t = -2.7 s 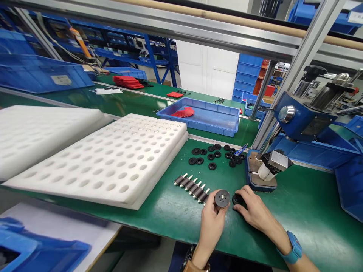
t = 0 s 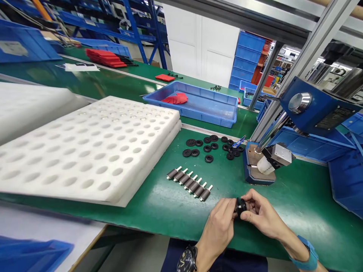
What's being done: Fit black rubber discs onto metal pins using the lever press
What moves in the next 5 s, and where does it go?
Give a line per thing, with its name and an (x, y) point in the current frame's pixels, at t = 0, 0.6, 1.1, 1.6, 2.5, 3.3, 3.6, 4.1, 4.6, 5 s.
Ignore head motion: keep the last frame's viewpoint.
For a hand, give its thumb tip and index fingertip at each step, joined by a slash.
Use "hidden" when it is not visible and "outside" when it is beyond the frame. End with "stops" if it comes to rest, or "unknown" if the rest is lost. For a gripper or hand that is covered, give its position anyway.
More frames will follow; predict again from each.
metal pin with dark sleeve: (234, 210) (234, 211) (225, 216) (226, 208) hidden hidden hidden hidden hidden hidden
large black rubber disc: (238, 208) (238, 207) (234, 213) (230, 206) (288, 142) hidden hidden hidden hidden hidden
small black rubber disc: (243, 206) (243, 207) (237, 215) (232, 205) (291, 139) hidden hidden hidden hidden hidden
left hand: (229, 212)/(241, 210) (232, 211)/(244, 210) (238, 216)/(243, 207) (234, 208)/(230, 201) (297, 146)/(290, 146) (298, 147)/(288, 151) stops
right hand: (240, 216)/(244, 206) (237, 217)/(242, 209) (233, 227)/(235, 210) (254, 214)/(256, 196) outside unknown

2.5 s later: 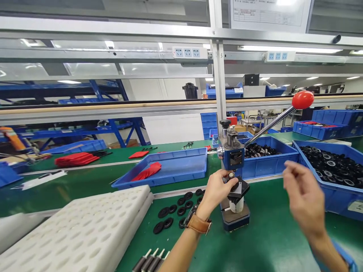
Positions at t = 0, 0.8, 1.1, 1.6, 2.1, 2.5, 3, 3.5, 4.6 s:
press lever with red knob: (276, 121) (280, 153) (280, 169) (279, 176) (277, 179) (276, 181) (274, 181) (274, 182) (272, 182)
right hand: (284, 174)/(284, 163) (327, 130)/(316, 147) (322, 175)/(315, 171) (316, 191)/(315, 187) unknown

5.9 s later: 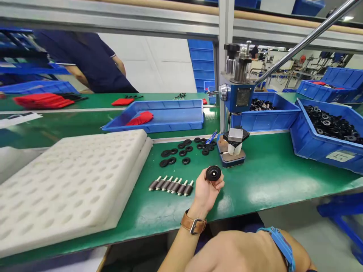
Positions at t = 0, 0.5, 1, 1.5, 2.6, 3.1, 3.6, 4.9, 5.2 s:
metal pin with dark sleeve: (212, 177) (212, 179) (212, 186) (220, 193) hidden hidden hidden hidden hidden
large black rubber disc: (213, 174) (214, 177) (215, 183) (222, 189) hidden hidden hidden hidden hidden
small black rubber disc: (214, 173) (215, 176) (218, 183) (225, 189) hidden hidden hidden hidden hidden
metal pin with dark sleeve: (188, 189) (188, 189) (188, 189) (188, 189) (188, 189) (196, 181) (178, 201) stops
large black rubber disc: (166, 153) (166, 153) (166, 153) (166, 153) (166, 153) (166, 153) (166, 153) (183, 186) (180, 189)
left hand: (213, 170)/(212, 174) (214, 172)/(215, 174) (213, 175)/(215, 180) (219, 181)/(219, 190) (181, 192)/(181, 182) (185, 194)/(188, 180) (181, 198)/(182, 193) (182, 199)/(186, 201) (182, 199)/(186, 203)

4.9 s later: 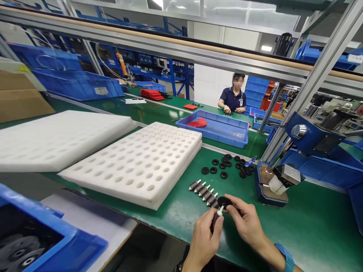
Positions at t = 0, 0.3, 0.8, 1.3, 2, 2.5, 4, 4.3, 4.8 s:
large black rubber disc: (225, 202) (223, 204) (223, 206) (220, 211) (220, 215) (219, 221) (217, 220) (217, 220) (223, 214)
small black rubber disc: (224, 175) (224, 175) (224, 175) (224, 175) (230, 212) (224, 221) (222, 220) (222, 220) (228, 213)
left hand: (222, 217)/(223, 221) (223, 217)/(222, 223) (223, 218)/(223, 223) (221, 215)/(223, 215) (221, 219)/(225, 212) (222, 224)/(225, 214) (220, 224)/(223, 214) (219, 223)/(224, 215) (221, 219)/(224, 214)
right hand: (228, 207)/(223, 197) (229, 213)/(223, 201) (230, 218)/(224, 208) (233, 185)/(226, 182) (223, 219)/(225, 203) (217, 231)/(220, 212) (220, 228)/(222, 213) (220, 228)/(222, 212) (226, 220)/(227, 211)

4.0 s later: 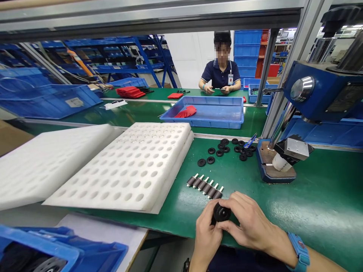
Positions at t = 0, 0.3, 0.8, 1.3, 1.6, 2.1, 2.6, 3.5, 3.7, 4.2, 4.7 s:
metal pin with dark sleeve: (214, 218) (215, 217) (217, 213) (221, 211) (223, 210) (223, 210) (217, 220) (216, 221) (221, 216) (226, 209) (229, 208)
large black rubber disc: (219, 212) (219, 212) (224, 205) (226, 207) (227, 207) (229, 206) (223, 216) (222, 214) (227, 210) stops
small black rubber disc: (223, 214) (223, 213) (229, 203) (226, 206) (227, 206) (230, 204) (229, 219) (227, 215) (232, 208) (228, 205) (227, 207)
left hand: (222, 216)/(224, 205) (221, 215)/(225, 206) (222, 212)/(225, 205) (223, 212)/(228, 205) (224, 212)/(229, 207) (224, 211)/(229, 204) (226, 216)/(230, 207) (225, 216)/(231, 212) (223, 214)/(231, 209) (224, 213)/(229, 211) (223, 214)/(230, 215)
right hand: (219, 225)/(219, 209) (219, 224)/(219, 207) (226, 215)/(226, 205) (228, 217)/(230, 205) (228, 217)/(230, 207) (227, 218)/(231, 206) (221, 236)/(222, 213) (224, 227)/(222, 212) (229, 220)/(225, 207) (229, 213)/(228, 207) (230, 213)/(235, 217)

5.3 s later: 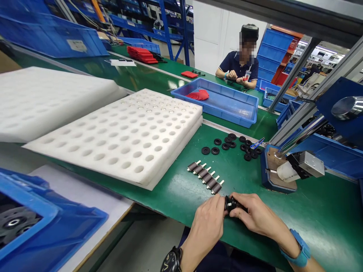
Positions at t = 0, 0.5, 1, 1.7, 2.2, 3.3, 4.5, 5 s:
metal pin with dark sleeve: (226, 205) (214, 212) (212, 214) (220, 211) (225, 208) (214, 207) (226, 214) (241, 217)
large black rubber disc: (227, 204) (222, 208) (220, 211) (227, 208) (228, 206) (223, 205) (237, 215) (254, 220)
small black rubber disc: (233, 202) (227, 210) (227, 212) (232, 207) (232, 206) (229, 204) (240, 215) (257, 220)
left hand: (218, 209)/(224, 212) (220, 211)/(229, 201) (217, 215)/(228, 208) (220, 212)/(224, 212) (222, 212)/(225, 215) (219, 209)/(222, 205) (233, 215)/(230, 209) (250, 215)/(241, 203)
right hand: (230, 211)/(235, 215) (221, 225)/(223, 196) (223, 224)/(221, 207) (231, 215)/(231, 208) (230, 213)/(231, 207) (225, 218)/(224, 198) (235, 254)/(236, 207) (254, 257)/(263, 217)

